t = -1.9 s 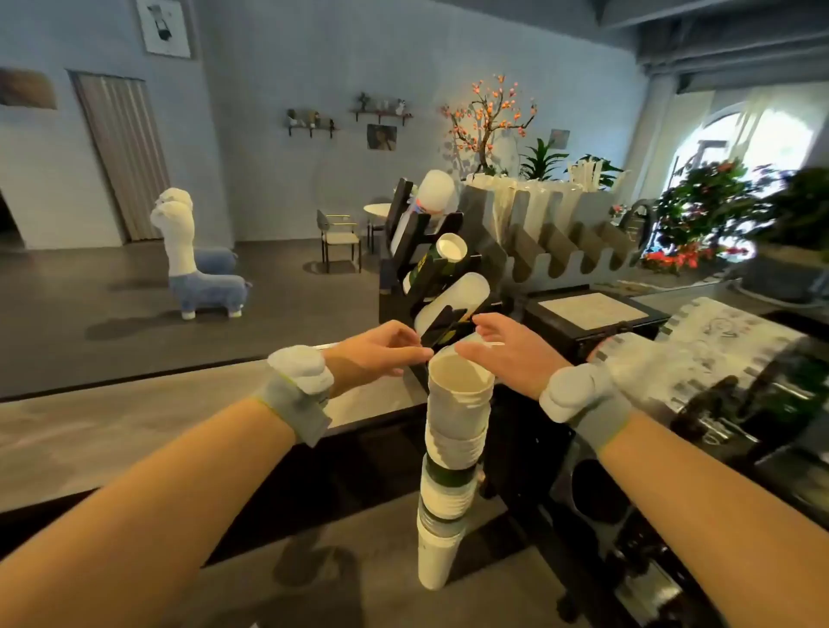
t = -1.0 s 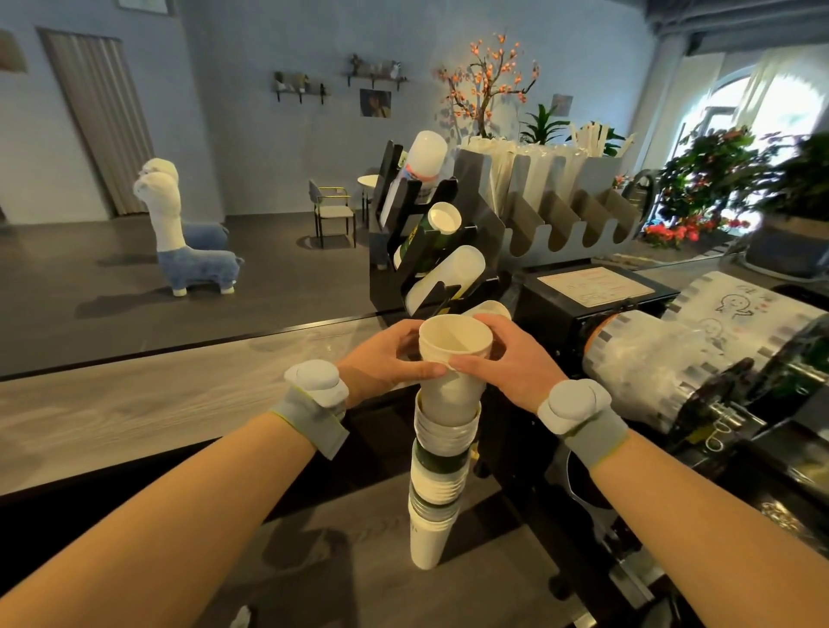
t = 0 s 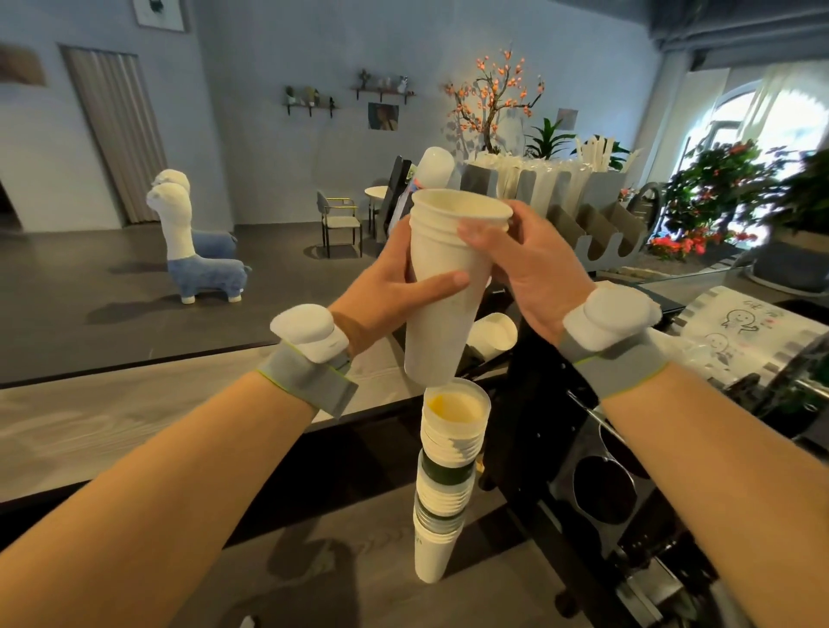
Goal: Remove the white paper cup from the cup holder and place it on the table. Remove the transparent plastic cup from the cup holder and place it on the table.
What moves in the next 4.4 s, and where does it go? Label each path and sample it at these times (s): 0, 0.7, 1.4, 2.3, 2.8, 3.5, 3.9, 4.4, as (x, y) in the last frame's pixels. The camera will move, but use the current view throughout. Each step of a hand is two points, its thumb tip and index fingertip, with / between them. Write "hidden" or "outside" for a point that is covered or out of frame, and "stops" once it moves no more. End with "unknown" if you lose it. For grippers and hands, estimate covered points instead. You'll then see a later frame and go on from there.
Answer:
stack of white paper cups: (447, 285) (233, 464) (238, 551) (285, 534) (285, 548) stops
clear plastic cup with yellow mark: (456, 410) (456, 410) (456, 410) (456, 410) (456, 410) (459, 417) (458, 412) (453, 348)
left hand: (470, 282)/(439, 221) (259, 436)/(252, 376) (256, 573)/(238, 507) (284, 558)/(272, 506) (302, 502)/(299, 466) (453, 451)/(440, 403) (450, 425)/(442, 386) (437, 346)/(430, 302)
right hand: (457, 232)/(469, 213) (247, 362)/(272, 355) (231, 556)/(269, 487) (286, 559)/(308, 509) (352, 567)/(370, 534) (455, 443)/(476, 403) (451, 431)/(468, 393) (451, 341)/(466, 303)

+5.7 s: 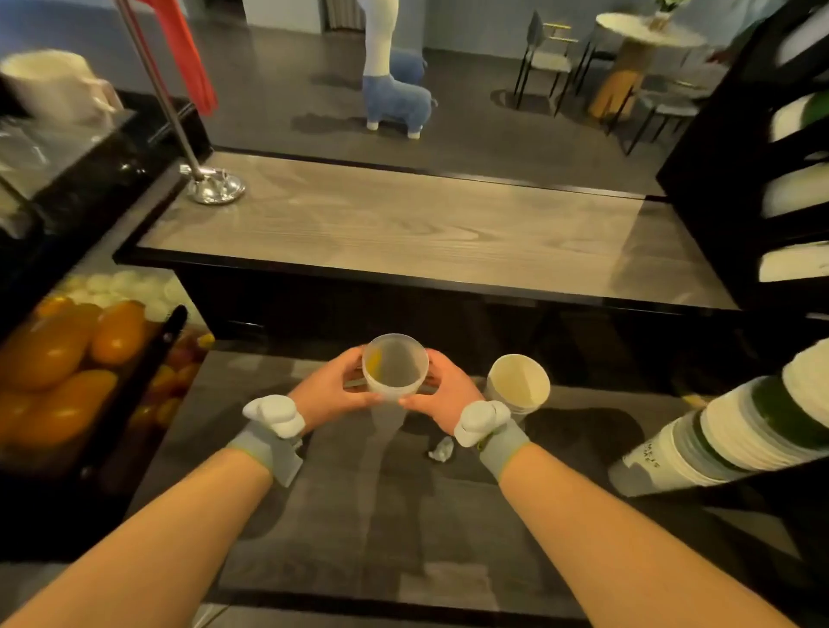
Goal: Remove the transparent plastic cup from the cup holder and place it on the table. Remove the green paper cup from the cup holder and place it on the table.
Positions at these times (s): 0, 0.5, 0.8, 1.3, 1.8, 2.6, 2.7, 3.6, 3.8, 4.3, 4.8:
clear plastic cup with yellow mark: (394, 374) (397, 384) (411, 396) stops
stack of green paper cups: (793, 407) (793, 407) (793, 407) (793, 407) (793, 407) (821, 393) (824, 395) outside outside (566, 452) (545, 485)
left hand: (392, 402)/(384, 349) (386, 408)/(385, 363) (388, 414)/(377, 361) (587, 329)/(588, 296) outside/(823, 342) outside/(817, 351) outside/(819, 361) outside (828, 334)/outside (547, 489)/(546, 418) (530, 517)/(524, 456)
right hand: (398, 403)/(407, 356) (410, 410)/(421, 362) (421, 412)/(435, 370) (652, 301)/(666, 247) outside outside outside outside outside (583, 501)/(593, 426) (556, 526)/(564, 464)

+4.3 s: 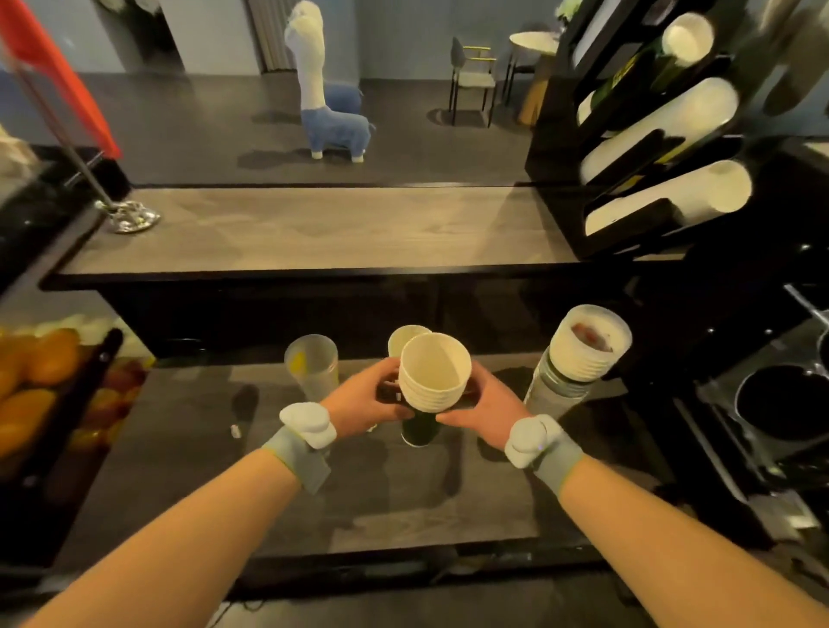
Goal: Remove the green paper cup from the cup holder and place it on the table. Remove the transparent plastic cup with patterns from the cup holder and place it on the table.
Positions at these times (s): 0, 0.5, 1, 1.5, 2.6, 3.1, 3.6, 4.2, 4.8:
stack of green paper cups: (429, 386) (436, 425) stops
patterned clear plastic cup: (589, 342) (589, 342) (589, 342) (589, 342) (605, 321) (613, 239) (395, 295) (309, 417) (312, 442)
left hand: (414, 415)/(415, 364) (425, 453)/(421, 407) (401, 440)/(412, 400) (501, 359)/(506, 336) (589, 332)/(596, 291) (596, 246)/(591, 195) (385, 309)/(386, 265) (308, 447)/(302, 401) (309, 470)/(302, 422)
right hand: (438, 418)/(448, 363) (443, 454)/(452, 407) (461, 458)/(471, 424) (579, 407)/(600, 406) (609, 343)/(626, 306) (624, 253)/(651, 200) (404, 310)/(414, 269) (312, 442)/(326, 400) (312, 470)/(327, 427)

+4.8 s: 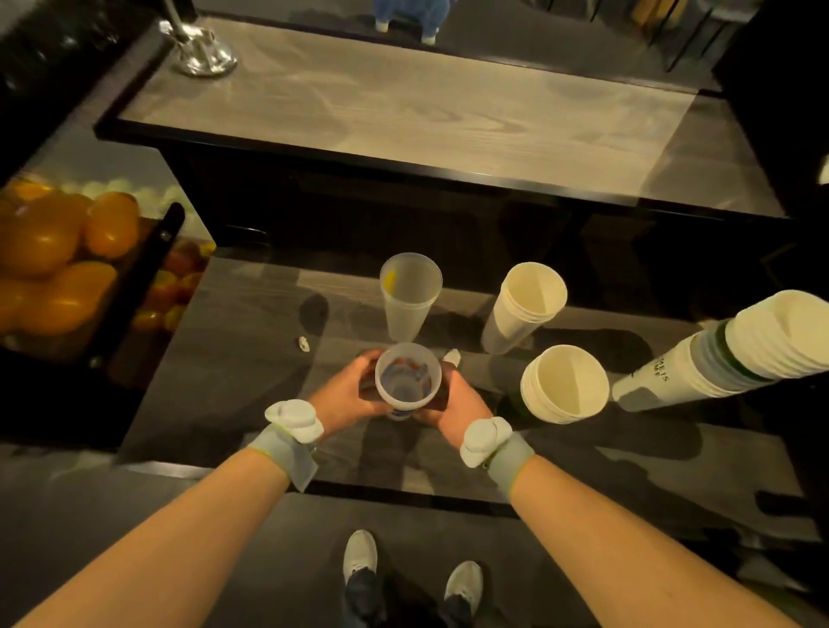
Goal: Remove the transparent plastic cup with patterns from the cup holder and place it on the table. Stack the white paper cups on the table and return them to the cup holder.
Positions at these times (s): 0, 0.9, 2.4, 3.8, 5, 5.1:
stack of green paper cups: (775, 339) (775, 339) (810, 327) (624, 261) (335, 270) (343, 252)
left hand: (405, 413)/(393, 354) (709, 305)/(708, 275) (789, 344)/(778, 293) (643, 272)/(624, 179) (336, 299)/(319, 225) (345, 273)/(324, 199)
right hand: (401, 410)/(417, 363) outside (803, 361)/outside (794, 134)/(770, 128) (340, 268)/(359, 205) (352, 238)/(374, 179)

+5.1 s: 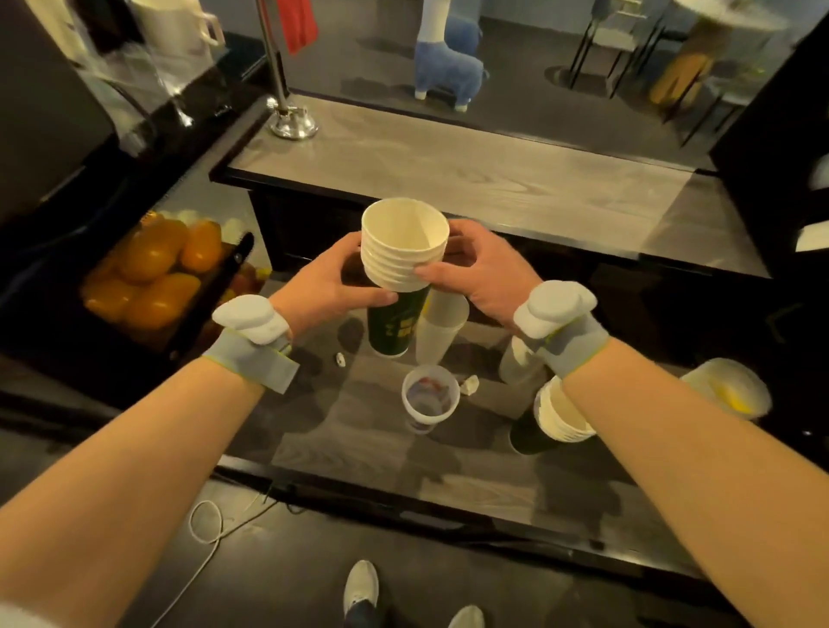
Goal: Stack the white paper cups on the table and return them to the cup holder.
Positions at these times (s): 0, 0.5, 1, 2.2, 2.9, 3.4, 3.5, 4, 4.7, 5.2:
stack of green paper cups: (400, 276) (582, 313) (610, 369) (570, 399) stops
stack of clear plastic cups: (728, 391) (728, 391) (728, 391) (728, 391) (741, 388) outside outside (663, 249) (473, 240) (446, 286)
left hand: (401, 292)/(388, 236) (584, 323)/(576, 264) (603, 399)/(605, 337) (732, 375)/(720, 326) (735, 404)/(731, 369) (808, 342)/(804, 290) outside/(819, 261) (667, 249)/(653, 201) (474, 244)/(471, 204) (436, 306)/(437, 261)
right hand: (413, 264)/(429, 224) (629, 294)/(632, 259) (631, 391)/(650, 351) (770, 400)/(815, 364) (729, 411)/(753, 375) outside outside (674, 240)/(690, 205) (471, 237)/(487, 205) (456, 306)/(462, 271)

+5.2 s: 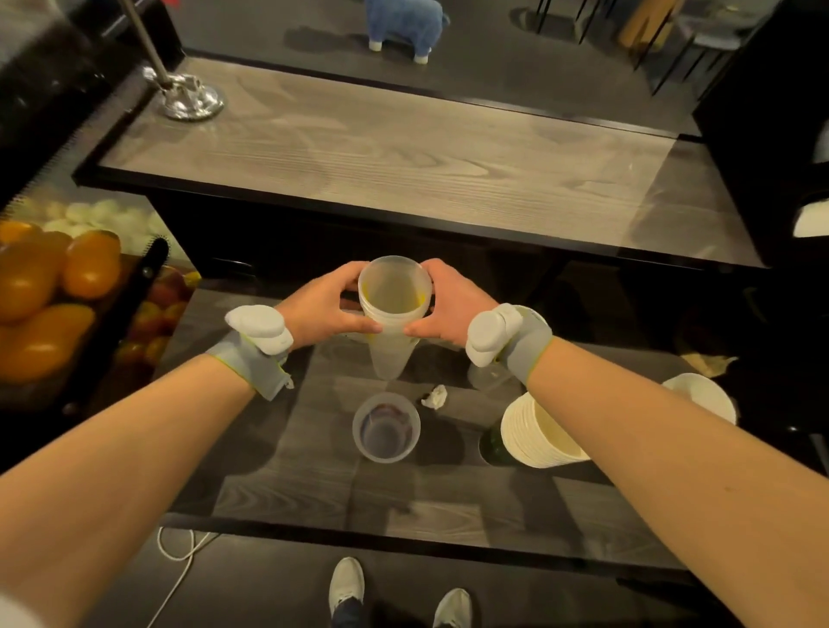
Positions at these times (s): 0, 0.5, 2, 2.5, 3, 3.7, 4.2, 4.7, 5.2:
stack of white paper cups: (492, 373) (492, 373) (492, 373) (492, 373) (492, 373) (511, 369) (591, 297) outside outside
stack of clear plastic cups: (394, 304) (389, 323) (406, 334) (406, 334) (406, 334) (406, 334) (406, 334) (406, 334) hidden
stack of white paper cups: (700, 399) (700, 399) (687, 402) (714, 270) (556, 299) (524, 333) (609, 243) outside outside
left hand: (384, 329)/(383, 271) (378, 348)/(381, 295) (670, 410)/(674, 379) (714, 287)/(722, 214) (542, 327)/(545, 266) (516, 363)/(511, 301) (608, 266)/(584, 200) outside outside
right hand: (407, 328)/(412, 283) (400, 355)/(407, 300) (669, 422)/(684, 396) (696, 294)/(722, 231) (543, 336)/(556, 270) (533, 368)/(540, 324) (602, 287)/(621, 243) outside outside

